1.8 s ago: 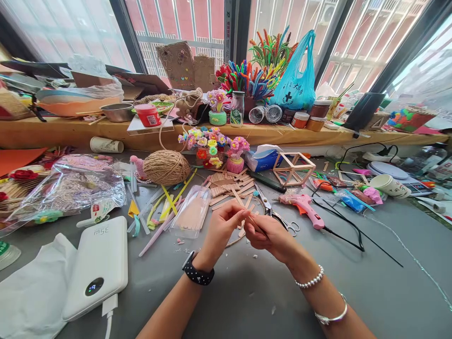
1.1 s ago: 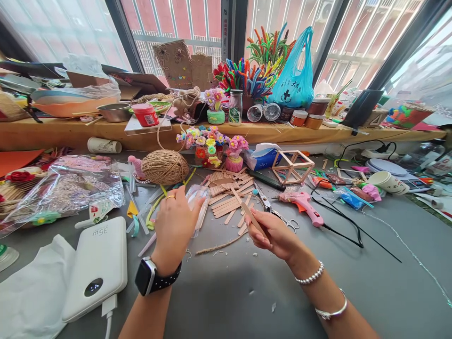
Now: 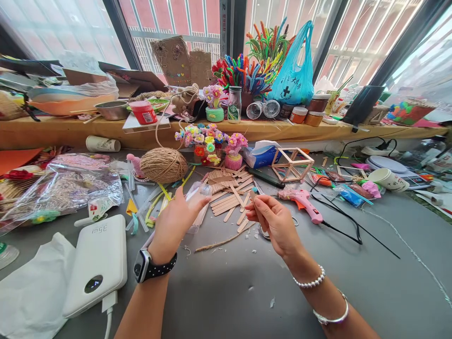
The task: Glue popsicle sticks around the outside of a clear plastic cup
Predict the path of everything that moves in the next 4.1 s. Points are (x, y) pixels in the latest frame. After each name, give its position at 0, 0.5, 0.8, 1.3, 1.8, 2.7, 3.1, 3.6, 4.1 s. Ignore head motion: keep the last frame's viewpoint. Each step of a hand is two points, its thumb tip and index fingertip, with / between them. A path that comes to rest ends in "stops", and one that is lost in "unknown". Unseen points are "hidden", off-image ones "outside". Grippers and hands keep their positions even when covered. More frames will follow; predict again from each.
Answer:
clear plastic cup with popsicle sticks on its side: (198, 199) (209, 193) (218, 194) (234, 195) (247, 205) (238, 197) (234, 198) (252, 190) (261, 197)
wooden popsicle stick: (260, 209) (260, 197) (266, 201) (274, 201) (274, 197) (269, 186) (276, 196) (280, 194) (270, 205)
left hand: (207, 196)/(182, 191) (206, 186)/(196, 181) (204, 180)/(230, 185) (226, 196)/(240, 186) (245, 215)/(252, 190) (218, 198)/(215, 172) (221, 201)/(222, 182) (235, 197)/(245, 193) (256, 214)/(259, 198)
right hand: (257, 198)/(253, 200) (258, 197)/(258, 197) (265, 195)/(265, 194) (273, 192)/(276, 181) (259, 203)/(261, 192) (253, 218)/(256, 193) (276, 201)/(272, 181) (283, 190)/(297, 169) (275, 195)/(280, 180)

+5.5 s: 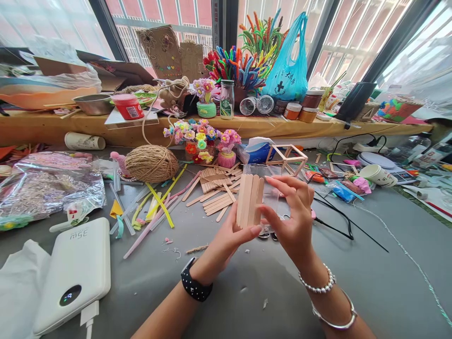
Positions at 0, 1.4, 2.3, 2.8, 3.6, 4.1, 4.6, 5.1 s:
clear plastic cup with popsicle sticks on its side: (253, 201) (241, 198) (239, 201) (244, 204) (246, 205) (247, 206) (227, 195) (219, 198)
wooden popsicle stick: (259, 202) (250, 205) (247, 208) (245, 211) (245, 212) (246, 210) (299, 182) (278, 183)
left hand: (263, 226)/(252, 192) (248, 218)/(241, 184) (248, 210)/(245, 190) (248, 210)/(247, 193) (247, 211)/(247, 196) (249, 212)/(248, 197) (235, 206)/(216, 191) (229, 210)/(204, 185)
right hand: (260, 204)/(267, 180) (244, 232)/(256, 183) (245, 235)/(253, 183) (240, 241)/(251, 186) (239, 241)/(266, 179) (245, 237)/(261, 180) (338, 188)/(279, 169) (305, 182)/(262, 180)

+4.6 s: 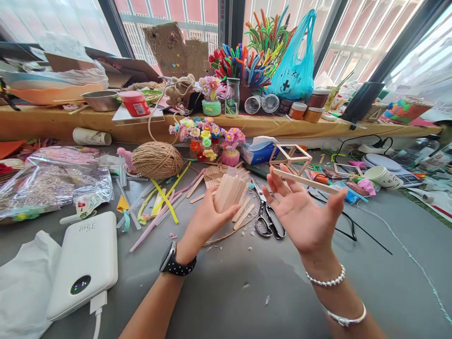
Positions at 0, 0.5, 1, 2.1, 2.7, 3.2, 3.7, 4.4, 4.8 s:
clear plastic cup with popsicle sticks on its side: (231, 192) (223, 195) (242, 224) stops
wooden popsicle stick: (304, 181) (282, 182) (259, 192) (231, 181) (248, 195) (251, 203) (247, 207) (233, 201) (230, 203)
pink hot glue gun: (305, 206) (305, 206) (305, 206) (294, 193) (299, 183) (284, 184) (281, 188) (286, 190) (279, 195)
left hand: (239, 204)/(220, 188) (232, 207)/(208, 182) (237, 202)/(237, 189) (222, 191)/(219, 185) (238, 202)/(238, 196) (246, 207)/(247, 203) (253, 214)/(251, 205) (240, 203)/(238, 197) (239, 205)/(239, 197)
right hand: (344, 187)/(284, 168) (311, 181)/(267, 179) (281, 185)/(244, 188) (292, 197)/(300, 196) (286, 186)/(286, 191) (269, 193)/(274, 194) (265, 195)/(270, 198) (274, 203)/(286, 207) (274, 204)/(281, 205)

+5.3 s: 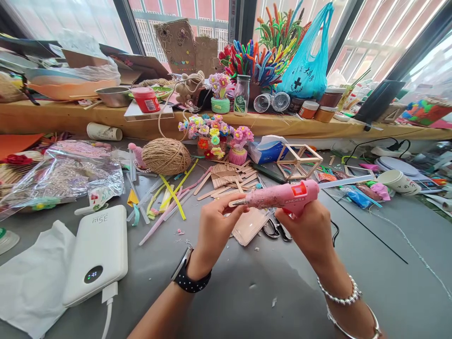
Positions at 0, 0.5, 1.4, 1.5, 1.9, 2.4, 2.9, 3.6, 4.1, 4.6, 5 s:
pink hot glue gun: (289, 197) (289, 196) (292, 195) (293, 195) (295, 195) (296, 194) (298, 192) (302, 190) stops
right hand: (285, 206)/(288, 206) (285, 207)/(288, 206) (287, 205)/(293, 208) (288, 205)/(292, 205) (289, 206)/(294, 207) (290, 204)/(295, 204) (294, 203)/(303, 206) (296, 201)/(300, 202) (296, 199)/(304, 203) (296, 202)/(300, 197) (297, 203)/(302, 204)

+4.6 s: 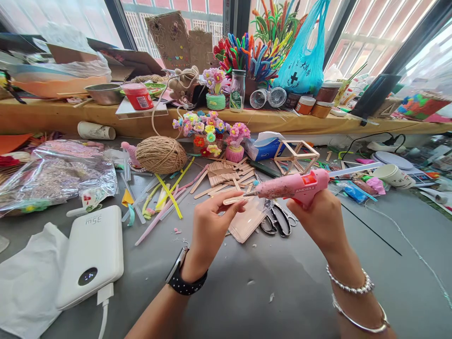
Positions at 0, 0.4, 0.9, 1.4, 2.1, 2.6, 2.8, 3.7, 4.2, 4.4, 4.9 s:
right hand: (292, 198)/(296, 193) (293, 199)/(298, 200) (290, 200)/(293, 194) (292, 201)/(303, 207) (292, 201)/(297, 203) (293, 202)/(299, 205) (293, 203)/(301, 207) (293, 201)/(299, 206) (295, 201)/(296, 203) (296, 201)/(298, 203) (298, 200)/(300, 201)

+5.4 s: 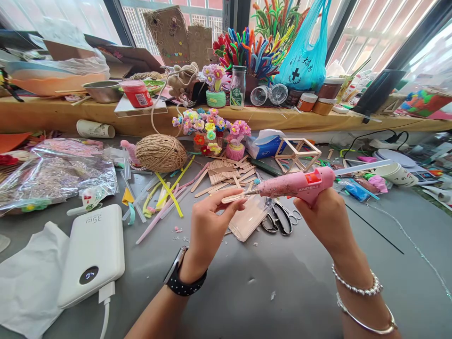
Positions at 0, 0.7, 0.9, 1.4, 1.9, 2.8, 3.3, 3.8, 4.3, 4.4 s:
right hand: (298, 197)/(296, 195) (299, 194)/(309, 198) (299, 196)/(309, 202) (299, 198)/(303, 197) (299, 198)/(304, 199) (301, 195)/(305, 195) (303, 193)/(312, 198) (305, 194)/(303, 194) stops

